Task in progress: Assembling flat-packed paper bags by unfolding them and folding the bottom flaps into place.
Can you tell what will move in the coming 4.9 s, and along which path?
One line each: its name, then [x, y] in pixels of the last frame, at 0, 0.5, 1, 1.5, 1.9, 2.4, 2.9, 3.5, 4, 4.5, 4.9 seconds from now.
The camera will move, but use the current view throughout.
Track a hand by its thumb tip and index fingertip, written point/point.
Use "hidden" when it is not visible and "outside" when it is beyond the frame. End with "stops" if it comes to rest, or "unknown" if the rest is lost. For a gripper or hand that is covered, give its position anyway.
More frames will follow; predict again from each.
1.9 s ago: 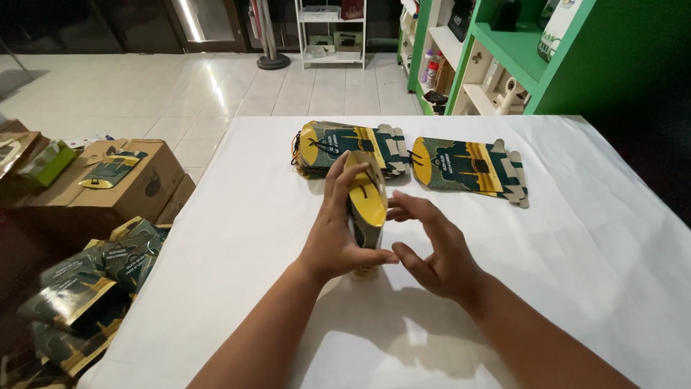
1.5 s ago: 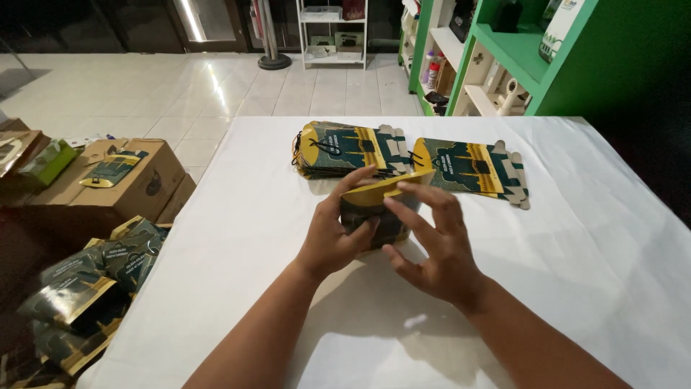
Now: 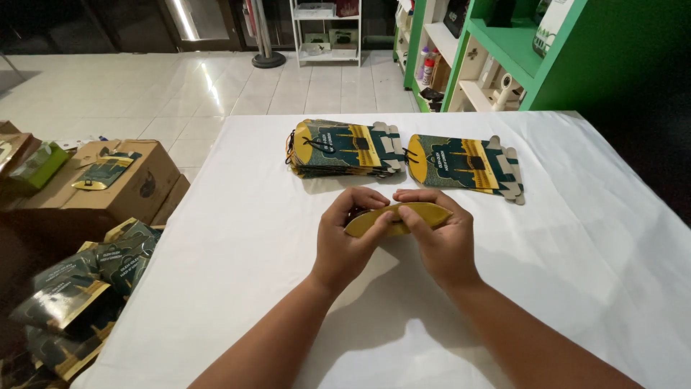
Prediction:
green and yellow paper gift bag: [396, 221] [394, 220] [393, 212] [383, 215] [385, 222] [391, 210] [387, 208] [382, 209] [389, 211] [390, 215] [361, 194]
left hand: [391, 212]/[378, 210] [354, 194]/[381, 208] [386, 230]/[384, 199] [391, 231]/[387, 206] [387, 237]/[396, 208] [378, 221]/[373, 176] [378, 206]/[372, 181] [398, 221]/[373, 185] [377, 197]/[383, 192] [372, 200]/[370, 190] [353, 217]/[326, 167]
right hand: [404, 205]/[399, 202] [436, 198]/[396, 197] [425, 196]/[424, 172] [399, 217]/[402, 218] [400, 227]/[396, 211] [426, 231]/[447, 200] [391, 220]/[396, 201] [405, 230]/[403, 173] [406, 200]/[402, 189] [411, 196]/[433, 189] [431, 199]/[425, 189]

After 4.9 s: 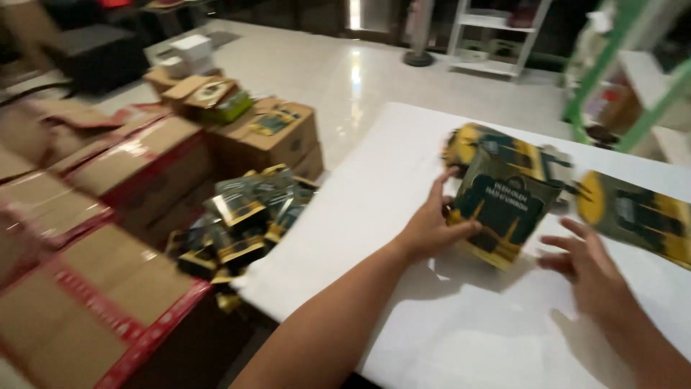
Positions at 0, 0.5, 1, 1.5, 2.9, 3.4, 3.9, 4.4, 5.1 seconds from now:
green and yellow paper gift bag: [501, 207] [258, 135] [267, 185] stops
green and yellow paper gift bag: [641, 214] [641, 214] [641, 214] [641, 214] [579, 105] [506, 208] [525, 215] [540, 215] [534, 226]
left hand: [479, 226]/[458, 173] [239, 140]/[221, 131] [368, 161]/[364, 150] [485, 242]/[481, 216] [472, 178]/[465, 173] [493, 198]/[494, 199] [465, 190]/[468, 163] [524, 219]/[526, 202] [543, 236]/[529, 205]
right hand: [571, 235]/[562, 223] [555, 237]/[539, 237] [525, 233]/[506, 234] [668, 221]/[660, 224] [603, 150]/[610, 142] [575, 229]/[558, 218] [547, 233]/[545, 226] [541, 230]/[539, 215] [544, 245]/[541, 222]

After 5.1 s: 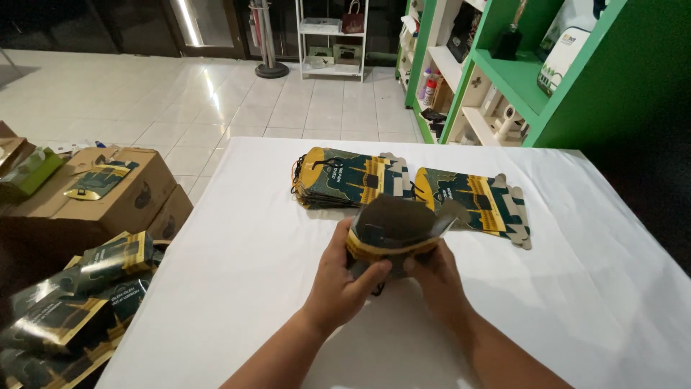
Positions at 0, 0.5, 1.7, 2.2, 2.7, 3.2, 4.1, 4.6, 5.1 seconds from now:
left hand: [389, 262]/[377, 228] [400, 305]/[377, 206] [377, 262]/[375, 250] [366, 251]/[369, 242] [368, 243]/[378, 231] [404, 276]/[401, 260] [399, 275]/[393, 272] [397, 275]/[398, 273] [394, 278]/[350, 214]
right hand: [405, 258]/[402, 232] [386, 287]/[399, 220] [411, 267]/[418, 241] [423, 257]/[418, 245] [413, 284]/[418, 256] [422, 277]/[434, 251] [410, 274]/[407, 267] [413, 275]/[414, 264] [394, 289]/[433, 263]

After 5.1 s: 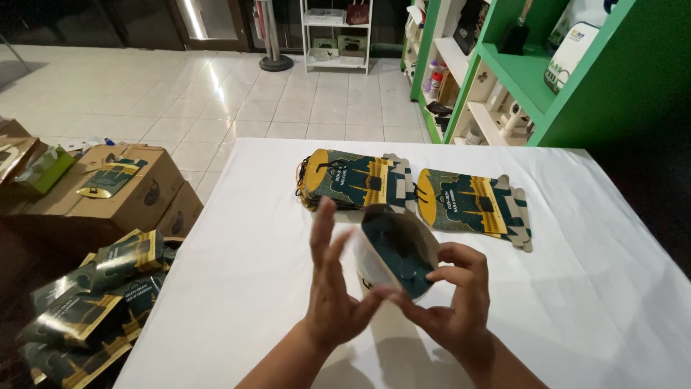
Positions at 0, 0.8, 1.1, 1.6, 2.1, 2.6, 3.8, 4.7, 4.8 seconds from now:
green and yellow paper gift bag: [395, 254] [409, 251] [402, 249] [394, 249] [390, 249] [391, 238] [407, 273] [398, 269] [398, 269]
left hand: [393, 290]/[350, 230] [408, 293]/[393, 268] [411, 307]/[412, 295] [408, 300]/[395, 287] [407, 299]/[398, 289] [384, 276]/[370, 259] [386, 293]/[395, 267] [397, 300]/[368, 276] [396, 300]/[365, 277]
right hand: [394, 296]/[432, 271] [414, 289]/[414, 270] [414, 297]/[412, 277] [411, 294]/[411, 282] [413, 292]/[407, 282] [407, 325]/[408, 267] [406, 275]/[401, 257] [409, 277]/[405, 279] [412, 278]/[408, 283]

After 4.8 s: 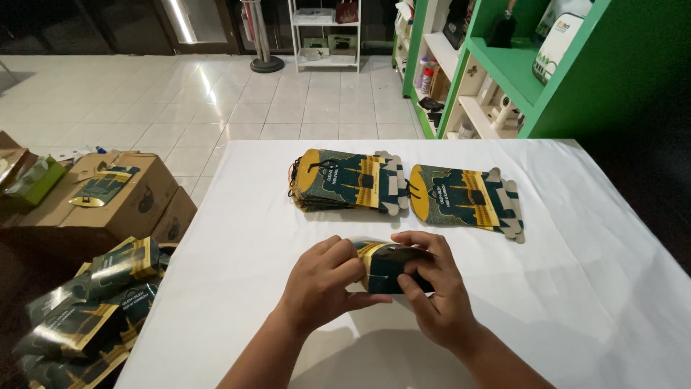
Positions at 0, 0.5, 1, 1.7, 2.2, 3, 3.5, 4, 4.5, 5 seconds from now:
green and yellow paper gift bag: [391, 268] [390, 267] [388, 259] [379, 266] [378, 261] [381, 253] [381, 255] [381, 260] [404, 279] [369, 255]
left hand: [390, 298]/[358, 277] [390, 294]/[359, 279] [376, 276]/[341, 267] [384, 280]/[392, 264] [384, 275]/[381, 270] [372, 273]/[364, 251] [369, 273]/[359, 245] [401, 310]/[373, 253] [410, 340]/[409, 298] [386, 298]/[363, 250]
right hand: [405, 276]/[401, 281] [397, 280]/[396, 281] [426, 274]/[405, 241] [399, 280]/[399, 272] [385, 295]/[393, 262] [407, 271]/[404, 246] [408, 274]/[414, 243] [409, 283]/[398, 261] [438, 262]/[437, 262] [405, 281]/[399, 256]

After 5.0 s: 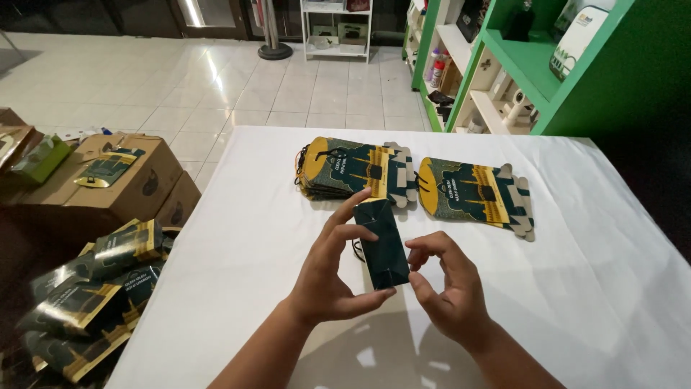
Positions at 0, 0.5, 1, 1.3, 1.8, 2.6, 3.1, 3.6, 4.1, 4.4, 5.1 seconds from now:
green and yellow paper gift bag: [380, 244] [397, 259] [404, 262] [406, 265] [407, 270] [395, 258] [402, 258] [398, 250] [399, 253] [397, 252] [392, 254]
left hand: [396, 289]/[374, 239] [407, 311]/[396, 265] [406, 313]/[392, 265] [410, 316]/[400, 270] [414, 318]/[404, 277] [394, 276]/[385, 239] [402, 276]/[393, 248] [387, 283]/[379, 246] [387, 275]/[378, 248] [384, 279]/[367, 240] [386, 274]/[372, 233]
right hand: [413, 273]/[408, 247] [423, 275]/[413, 239] [424, 261]/[434, 243] [425, 274]/[431, 241] [421, 262]/[436, 226] [403, 279]/[406, 238] [409, 278]/[409, 236] [412, 271]/[411, 246] [414, 273]/[413, 248] [413, 272]/[412, 247] [406, 275]/[411, 231]

